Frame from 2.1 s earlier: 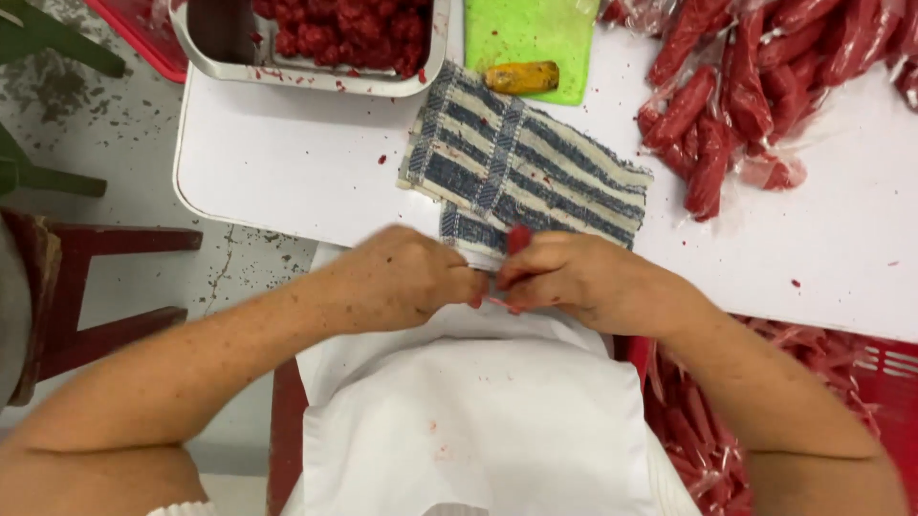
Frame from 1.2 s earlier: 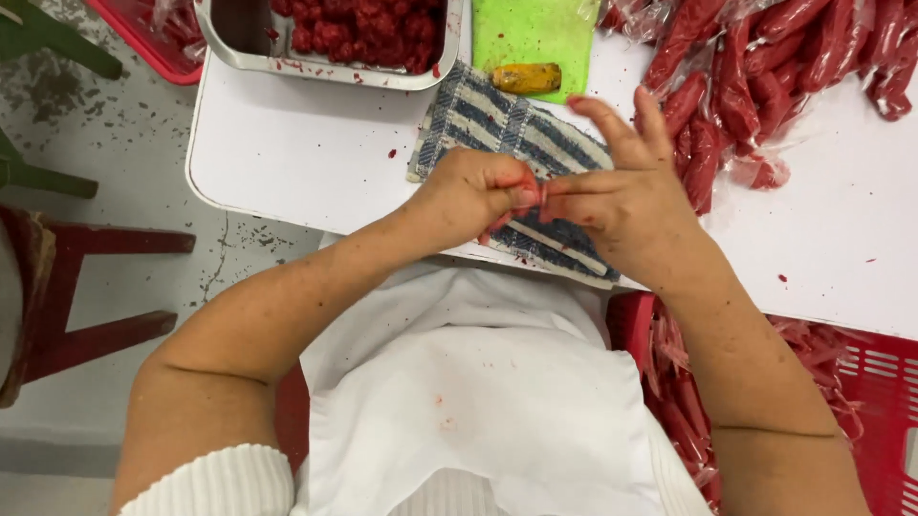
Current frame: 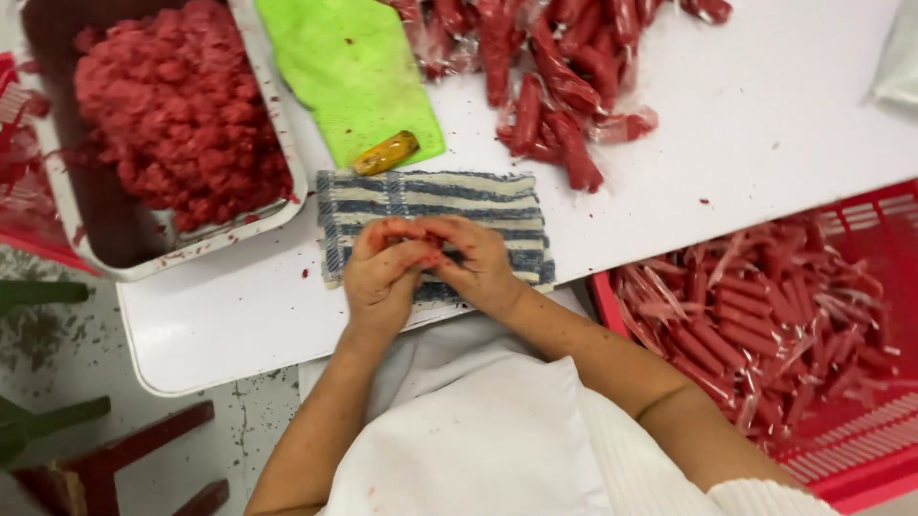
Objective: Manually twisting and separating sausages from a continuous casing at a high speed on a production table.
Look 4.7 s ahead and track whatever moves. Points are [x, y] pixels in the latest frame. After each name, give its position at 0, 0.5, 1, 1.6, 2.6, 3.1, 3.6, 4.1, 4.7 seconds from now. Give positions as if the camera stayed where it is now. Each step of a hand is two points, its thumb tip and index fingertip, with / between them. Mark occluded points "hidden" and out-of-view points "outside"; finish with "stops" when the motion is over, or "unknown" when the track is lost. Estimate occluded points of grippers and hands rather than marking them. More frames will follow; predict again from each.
red sausage in clear casing: [435, 254] [685, 312] hidden hidden hidden hidden hidden hidden hidden
red sausage in clear casing: hidden hidden [471, 110] [393, 272] [316, 241] [199, 293] [249, 269] [295, 295] [282, 274]
left hand: [433, 252]/[437, 251] [456, 71]/[444, 89] [483, 99]/[482, 87] [411, 278]/[381, 296] [200, 374]/[154, 343] [182, 342]/[43, 282] [99, 360]/outside [329, 315]/[290, 255] [299, 269]/[266, 281]
right hand: [419, 259]/[418, 227] [674, 315]/[652, 304] [553, 233]/[532, 183] [443, 248]/[388, 229] [367, 237]/[358, 259] [267, 328]/[285, 314] [305, 280]/[320, 280] [301, 287]/[340, 281] [291, 244]/[308, 265]

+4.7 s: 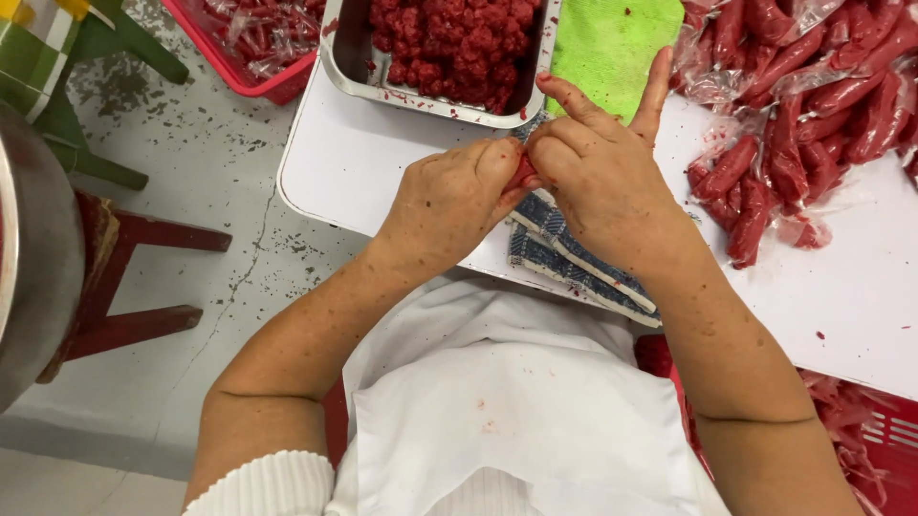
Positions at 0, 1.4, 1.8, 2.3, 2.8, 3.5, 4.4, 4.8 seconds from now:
red sausage in clear casing: [522, 169] [363, 244] [544, 217] [599, 231] [577, 236] [587, 234] [579, 245] [579, 225]
left hand: [537, 175]/[505, 167] [385, 244]/[374, 248] [547, 221]/[553, 191] [678, 160]/[675, 177] [504, 184]/[551, 226] [611, 242]/[623, 242] [596, 280]/[587, 230] [586, 276]/[584, 248]
right hand: [553, 150]/[550, 176] outside [561, 169]/[539, 189] [638, 213]/[627, 224] [554, 235]/[573, 238] [647, 239]/[652, 231] [592, 246]/[581, 248] [575, 238]/[581, 226]

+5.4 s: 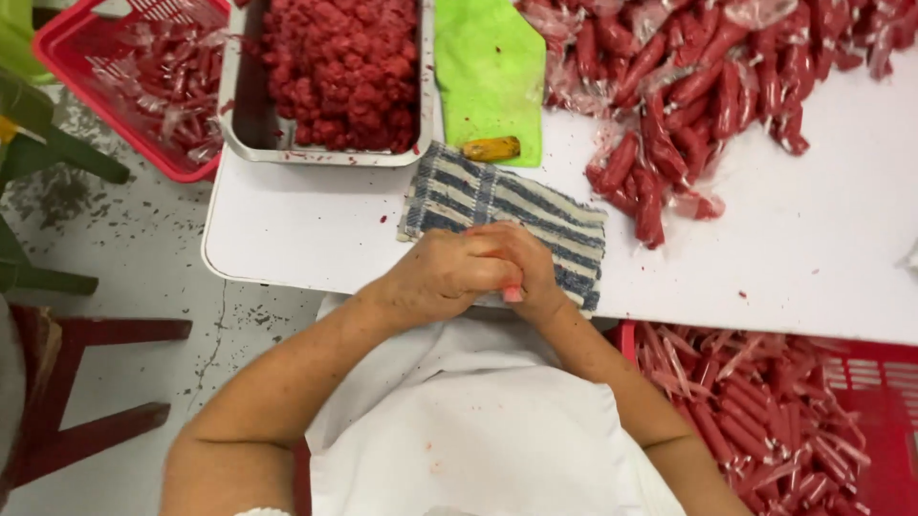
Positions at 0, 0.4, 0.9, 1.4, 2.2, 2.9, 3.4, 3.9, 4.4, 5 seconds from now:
red sausage in clear casing: [509, 284] [686, 377] hidden hidden hidden hidden hidden hidden hidden hidden
red sausage in clear casing: hidden hidden [647, 166] [520, 217] [473, 242] [388, 261] [261, 315] [465, 198] [541, 233] [505, 242]
left hand: [508, 276]/[517, 279] [621, 211]/[657, 194] [659, 173]/[657, 173] [532, 228]/[523, 187] [489, 256]/[466, 259] [389, 275]/[424, 245] [259, 312]/[292, 328] [427, 234]/[420, 160] [561, 214]/[555, 215] [476, 292]/[478, 314]
right hand: [500, 303]/[472, 248] [671, 373]/[677, 365] [662, 286]/[601, 258] [628, 145]/[595, 165] [498, 237]/[500, 244] [451, 193]/[442, 201] [357, 6]/outside [471, 184]/[457, 212] [561, 245]/[523, 240] [490, 287]/[478, 287]

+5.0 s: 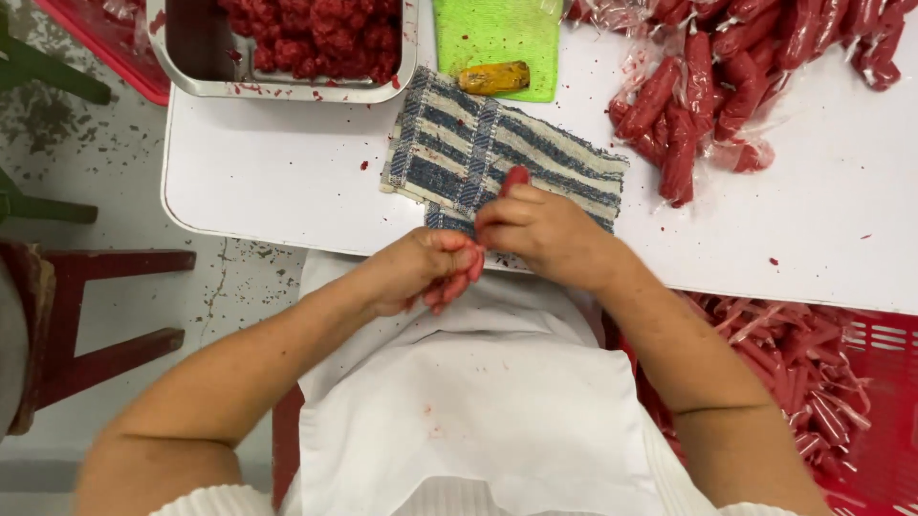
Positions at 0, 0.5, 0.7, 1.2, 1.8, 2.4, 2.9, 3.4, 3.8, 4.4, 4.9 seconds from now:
red sausage in clear casing: [512, 189] [492, 153] [505, 129] [498, 213] [517, 178] [703, 352] hidden hidden hidden hidden hidden
red sausage in clear casing: hidden hidden hidden hidden hidden hidden [601, 139] [517, 203] [501, 208] [465, 205] [394, 223]
left hand: [477, 246]/[478, 270] [533, 189]/[539, 213] [519, 174]/[523, 203] [523, 251]/[506, 193] [515, 192]/[521, 162] [642, 88]/[628, 95] [597, 154]/[592, 145] [527, 223]/[533, 213] [528, 224]/[518, 229] [493, 225]/[479, 194] [400, 258]/[416, 212]
right hand: [491, 245]/[479, 242] [550, 161]/[547, 167] [538, 169]/[526, 173] [517, 209]/[504, 212] [508, 187]/[546, 140] [691, 345]/[684, 326] [623, 222]/[608, 146] [783, 125]/[767, 99] [534, 245]/[527, 186] [481, 183]/[487, 192] [418, 197]/[456, 186]

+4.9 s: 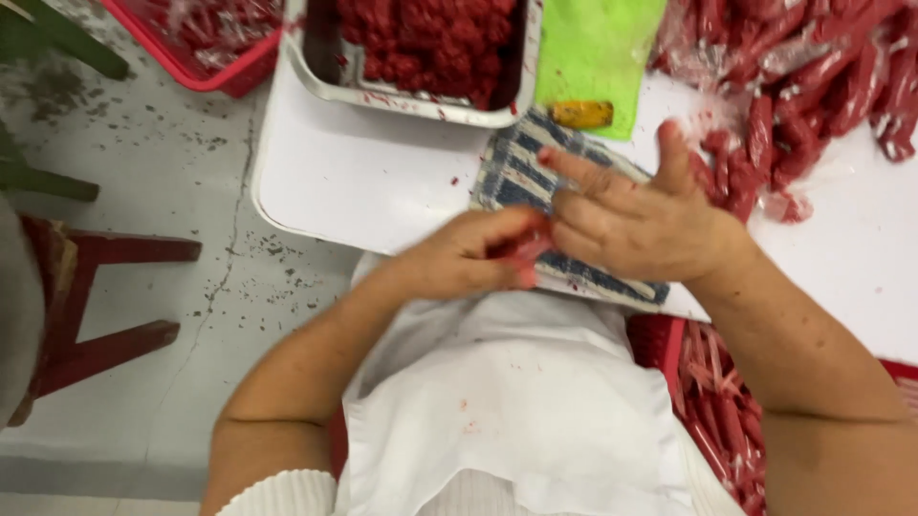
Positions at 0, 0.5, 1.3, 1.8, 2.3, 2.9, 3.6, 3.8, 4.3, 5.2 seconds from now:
red sausage in clear casing: [521, 247] [376, 324] [485, 290] [476, 291] [565, 245] [514, 248] [614, 202] [619, 247] [583, 221] [611, 181]
left hand: [528, 280]/[538, 238] [406, 328]/[385, 328] [530, 213]/[522, 250] [511, 216]/[505, 248] [602, 170]/[603, 203] [534, 177]/[538, 210] [649, 128]/[653, 151] [679, 201]/[676, 215] [526, 248]/[539, 286] [599, 230]/[593, 246]
right hand: [555, 225]/[583, 218] outside [591, 74]/[568, 71] [460, 142]/[458, 67] [731, 65]/outside [631, 111]/[641, 40] [625, 191]/[610, 215] [624, 221]/[607, 239] [527, 262]/[526, 255] [654, 233]/[634, 231]

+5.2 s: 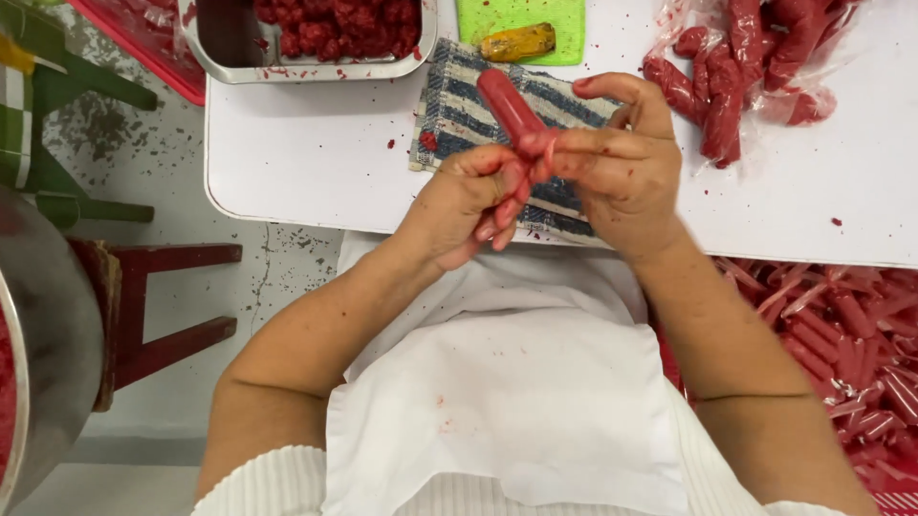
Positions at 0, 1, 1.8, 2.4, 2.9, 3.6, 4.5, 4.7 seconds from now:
red sausage in clear casing: [512, 109] [547, 156] [612, 212] hidden hidden hidden hidden hidden
red sausage in clear casing: hidden hidden hidden [624, 158] [544, 170] [478, 170] [359, 180] [283, 234]
left hand: [526, 168]/[522, 186] [547, 191]/[536, 145] [576, 108]/[567, 118] [615, 173]/[655, 74] [579, 178]/[568, 140] [498, 182]/[465, 191] [377, 190]/[360, 214] [321, 222]/[304, 249]
right hand: [552, 159]/[536, 161] [542, 149]/[547, 137] [590, 208]/[579, 208] [687, 197]/[639, 135] [660, 79]/[622, 105] [530, 139]/[535, 159] [346, 143]/[370, 134] [355, 137]/[351, 65]

